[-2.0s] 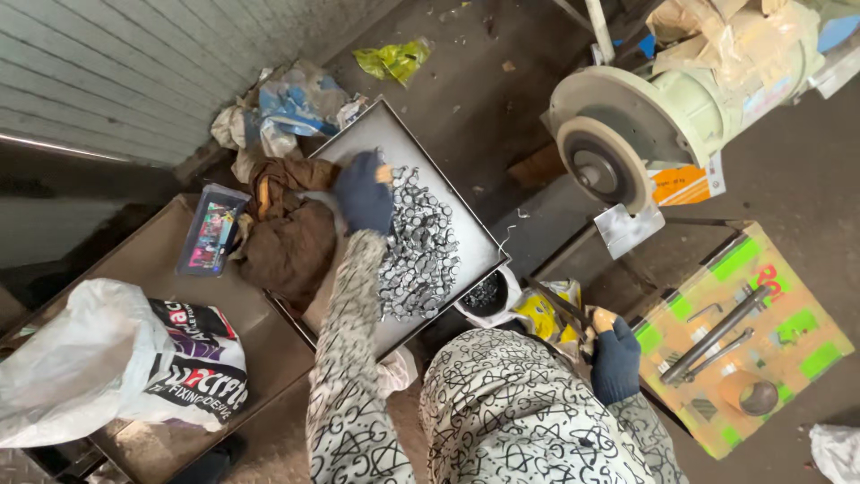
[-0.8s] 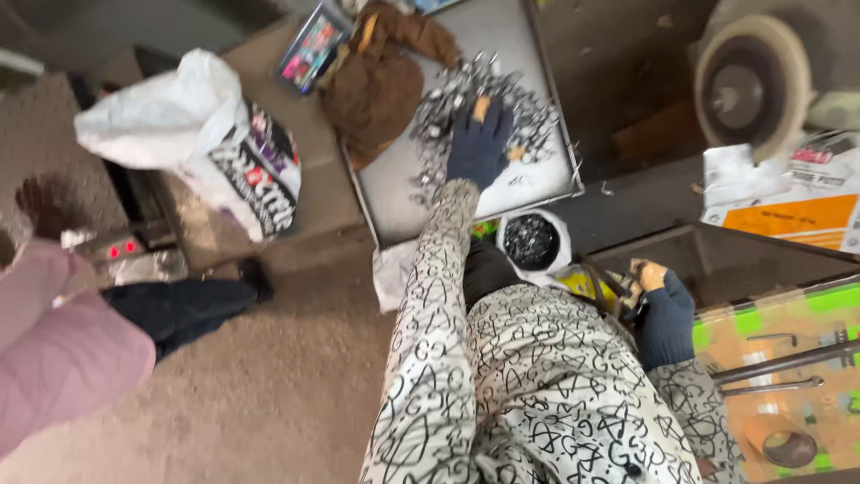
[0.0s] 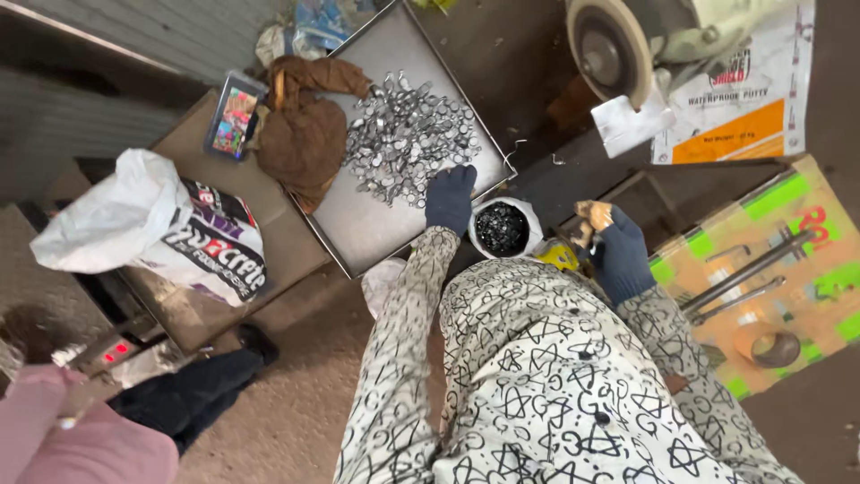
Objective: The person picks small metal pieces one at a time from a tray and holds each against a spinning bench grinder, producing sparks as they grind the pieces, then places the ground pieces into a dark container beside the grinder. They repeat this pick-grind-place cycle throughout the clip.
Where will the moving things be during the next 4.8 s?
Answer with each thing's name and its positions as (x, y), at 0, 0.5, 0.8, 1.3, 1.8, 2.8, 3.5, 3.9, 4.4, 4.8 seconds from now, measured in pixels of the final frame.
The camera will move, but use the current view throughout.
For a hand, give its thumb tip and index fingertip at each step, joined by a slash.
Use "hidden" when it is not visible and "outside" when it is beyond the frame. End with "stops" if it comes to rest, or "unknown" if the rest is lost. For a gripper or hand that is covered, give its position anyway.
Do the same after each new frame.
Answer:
small silver metal piece: hidden (567, 201) (619, 132) (627, 127) (621, 129) hidden hidden hidden hidden hidden
small silver metal piece: hidden hidden hidden hidden hidden (591, 169) (623, 130) (622, 126) hidden hidden
left hand: (471, 181)/(474, 159) (571, 210)/(575, 170) (595, 134)/(603, 102) (599, 128)/(598, 114) (596, 146)/(610, 125) (578, 167)/(581, 139) (588, 135)/(595, 112) (597, 143)/(613, 113) (476, 154)/(477, 117) (573, 169)/(579, 148)
right hand: (597, 213)/(581, 212) (576, 230)/(585, 200) (612, 153)/(633, 138) (619, 141)/(645, 128) (636, 138)/(643, 114) (575, 191)/(594, 173) (626, 148)/(643, 130) (638, 138)/(641, 114) (554, 218)/(566, 216) (574, 196)/(589, 175)

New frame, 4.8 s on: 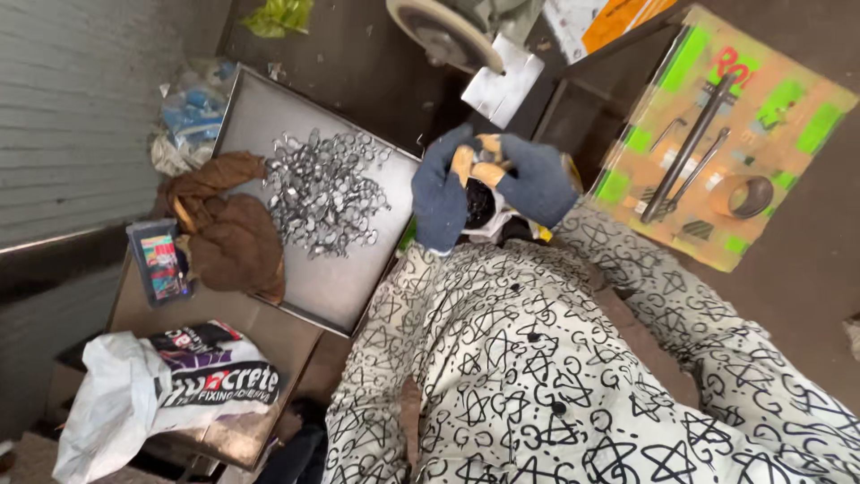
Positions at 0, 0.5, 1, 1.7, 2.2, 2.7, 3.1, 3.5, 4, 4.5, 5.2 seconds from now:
small silver metal piece: (481, 155) (501, 78) (497, 82) (516, 196) (525, 192) hidden hidden hidden hidden hidden hidden
small silver metal piece: hidden hidden hidden hidden hidden hidden (482, 186) (488, 168) (498, 75) (494, 79) hidden
left hand: (466, 147)/(461, 125) (471, 89)/(468, 74) (483, 104)/(483, 73) (505, 216)/(502, 188) (412, 172)/(387, 155) (401, 164)/(389, 127) (468, 179)/(461, 148) (476, 146)/(478, 135) (473, 95)/(469, 76) (483, 103)/(478, 68) (375, 154)/(363, 133)
right hand: (480, 171)/(485, 143) (502, 100)/(519, 77) (521, 85)/(502, 66) (576, 163)/(523, 138) (589, 159)/(527, 143) (502, 200)/(485, 195) (486, 206)/(482, 175) (500, 184)/(501, 157) (501, 97)/(516, 77) (515, 78)/(501, 64) (488, 206)/(478, 209)

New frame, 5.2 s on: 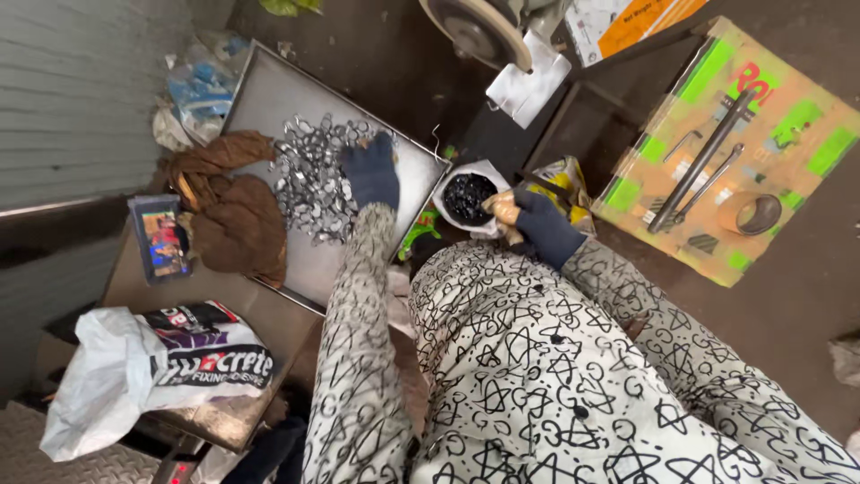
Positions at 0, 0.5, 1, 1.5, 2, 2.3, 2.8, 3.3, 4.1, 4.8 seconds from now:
small silver metal piece: hidden (454, 173) (523, 97) (524, 76) (518, 78) hidden hidden hidden hidden hidden
small silver metal piece: hidden hidden hidden hidden hidden hidden hidden (504, 215) (522, 77) hidden
left hand: (388, 144)/(377, 122) (444, 178)/(443, 150) (501, 114)/(516, 81) (497, 93)/(488, 75) (509, 95)/(506, 72) (505, 160)/(490, 121) (395, 154)/(394, 128) (490, 204)/(481, 191) (496, 95)/(494, 67) (527, 119)/(520, 98)
right hand: (501, 206)/(489, 208) (478, 197)/(479, 165) (532, 106)/(531, 77) (521, 97)/(538, 74) (537, 77)/(527, 59) (551, 139)/(528, 145) (552, 195)/(531, 201) (525, 218)/(512, 206) (521, 98)/(541, 80) (549, 91)/(546, 68)

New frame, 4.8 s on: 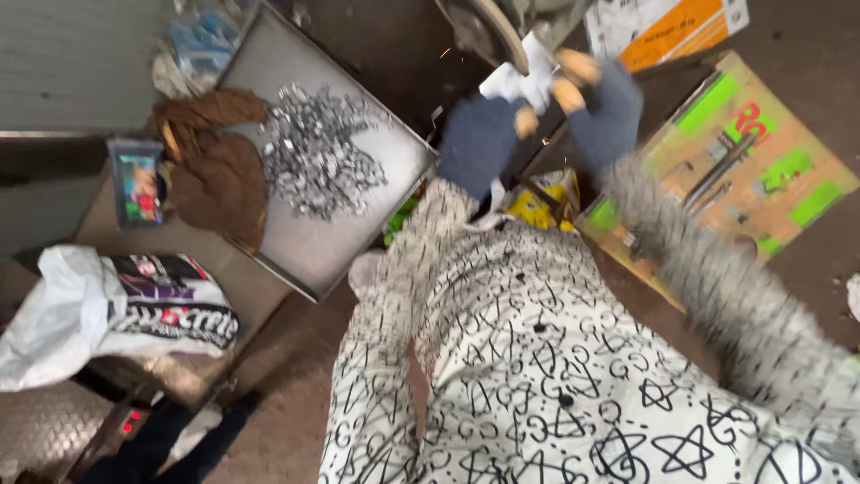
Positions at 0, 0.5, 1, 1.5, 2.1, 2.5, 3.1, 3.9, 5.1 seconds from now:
small silver metal piece: hidden hidden hidden hidden hidden (490, 153) (531, 81) hidden hidden
left hand: (525, 124)/(521, 102) (399, 148)/(400, 123) (503, 105)/(499, 77) (506, 99)/(511, 63) (399, 120)/(385, 85) (485, 161)/(493, 125) (503, 88)/(500, 72) (417, 147)/(403, 113) (495, 104)/(502, 67)
right hand: (549, 99)/(549, 76) (468, 196)/(470, 182) (528, 102)/(545, 83) (553, 89)/(538, 63) (490, 199)/(484, 202) (495, 183)/(506, 152) (532, 102)/(551, 82) (492, 177)/(494, 174) (542, 92)/(539, 71)

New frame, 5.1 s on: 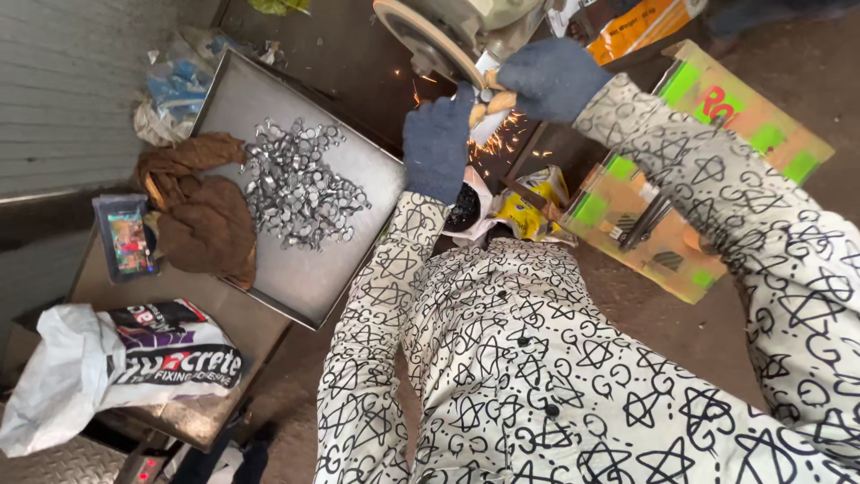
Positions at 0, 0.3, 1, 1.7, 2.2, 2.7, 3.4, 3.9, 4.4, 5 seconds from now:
small silver metal piece: hidden hidden (435, 175) (492, 90) hidden hidden hidden hidden hidden hidden
small silver metal piece: hidden hidden hidden hidden hidden (444, 169) (492, 90) hidden hidden hidden
small silver metal piece: hidden hidden hidden hidden hidden hidden hidden hidden (452, 164) (490, 95)
left hand: (462, 118)/(464, 82) (481, 134)/(482, 114) (420, 164)/(409, 141) (469, 112)/(465, 77) (480, 162)/(475, 129) (446, 162)/(438, 145) (476, 110)/(473, 78) (431, 167)/(407, 145) (433, 152)/(432, 130) (473, 108)/(472, 84)
right hand: (505, 102)/(499, 82) (515, 112)/(511, 93) (450, 210)/(458, 189) (503, 104)/(506, 85) (522, 136)/(512, 129) (458, 194)/(466, 167) (513, 102)/(500, 79) (498, 172)/(486, 191) (463, 182)/(468, 155) (493, 119)/(504, 95)

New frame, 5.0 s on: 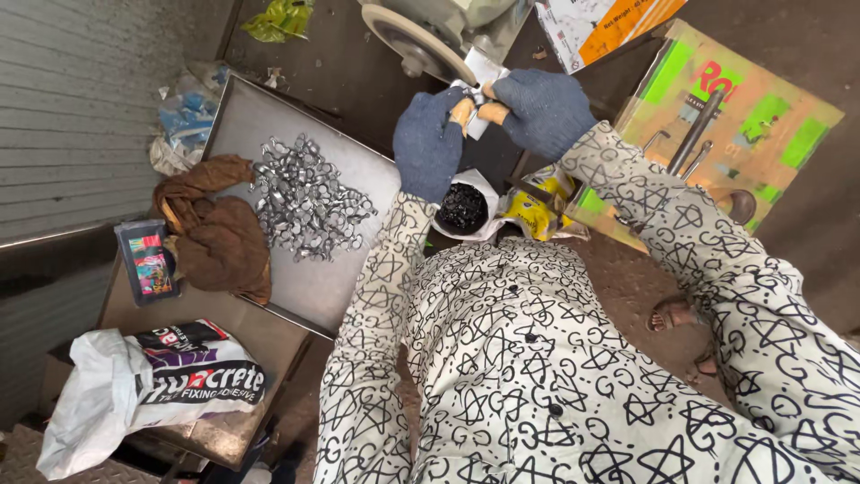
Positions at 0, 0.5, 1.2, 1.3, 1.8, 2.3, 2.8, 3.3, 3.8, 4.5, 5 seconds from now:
small silver metal piece: hidden hidden hidden hidden hidden hidden (448, 157) (482, 92) hidden hidden hidden
small silver metal piece: hidden hidden hidden hidden hidden hidden hidden hidden hidden (471, 124) (480, 92)
left hand: (461, 111)/(458, 88) (450, 123)/(443, 88) (466, 110)/(463, 77) (469, 117)/(469, 90) (340, 183)/(319, 164) (368, 174)/(351, 150) (458, 160)/(438, 125) (460, 111)/(453, 88) (464, 159)/(456, 129) (458, 128)/(449, 104) (457, 109)/(454, 81)
right hand: (481, 119)/(489, 96) (475, 119)/(489, 97) (500, 92)/(482, 71) (490, 94)/(480, 65) (472, 191)/(462, 195) (445, 199)/(439, 200) (465, 176)/(460, 146) (487, 107)/(495, 87) (511, 131)/(498, 138) (468, 146)/(477, 133) (495, 108)/(494, 87)

